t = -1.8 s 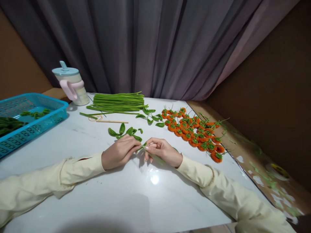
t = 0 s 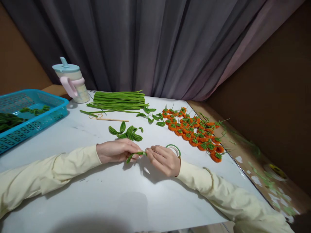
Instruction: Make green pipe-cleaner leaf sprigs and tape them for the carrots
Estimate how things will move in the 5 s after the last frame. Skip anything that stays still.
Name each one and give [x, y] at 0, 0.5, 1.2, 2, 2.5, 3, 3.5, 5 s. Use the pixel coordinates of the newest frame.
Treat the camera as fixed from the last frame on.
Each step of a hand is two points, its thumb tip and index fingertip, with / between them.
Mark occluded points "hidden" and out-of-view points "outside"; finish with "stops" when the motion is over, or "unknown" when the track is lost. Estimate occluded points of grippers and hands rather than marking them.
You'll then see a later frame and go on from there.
green pipe-cleaner leaf sprig: [135, 154] [136, 153] [137, 157] [138, 151] [141, 153] [141, 154] [144, 145] [142, 149]
left hand: [146, 153]/[135, 156] [144, 153]/[140, 157] [142, 154]/[140, 160] [146, 161]/[145, 148] [140, 151]/[141, 156] [145, 153]/[141, 160] [140, 146]/[141, 149] [143, 146]/[139, 154]
right hand: [150, 158]/[144, 156] [150, 156]/[143, 155] [147, 157]/[142, 158] [145, 155]/[143, 158] [145, 157]/[144, 158] [146, 155]/[145, 155] [147, 148]/[145, 150] [150, 148]/[145, 151]

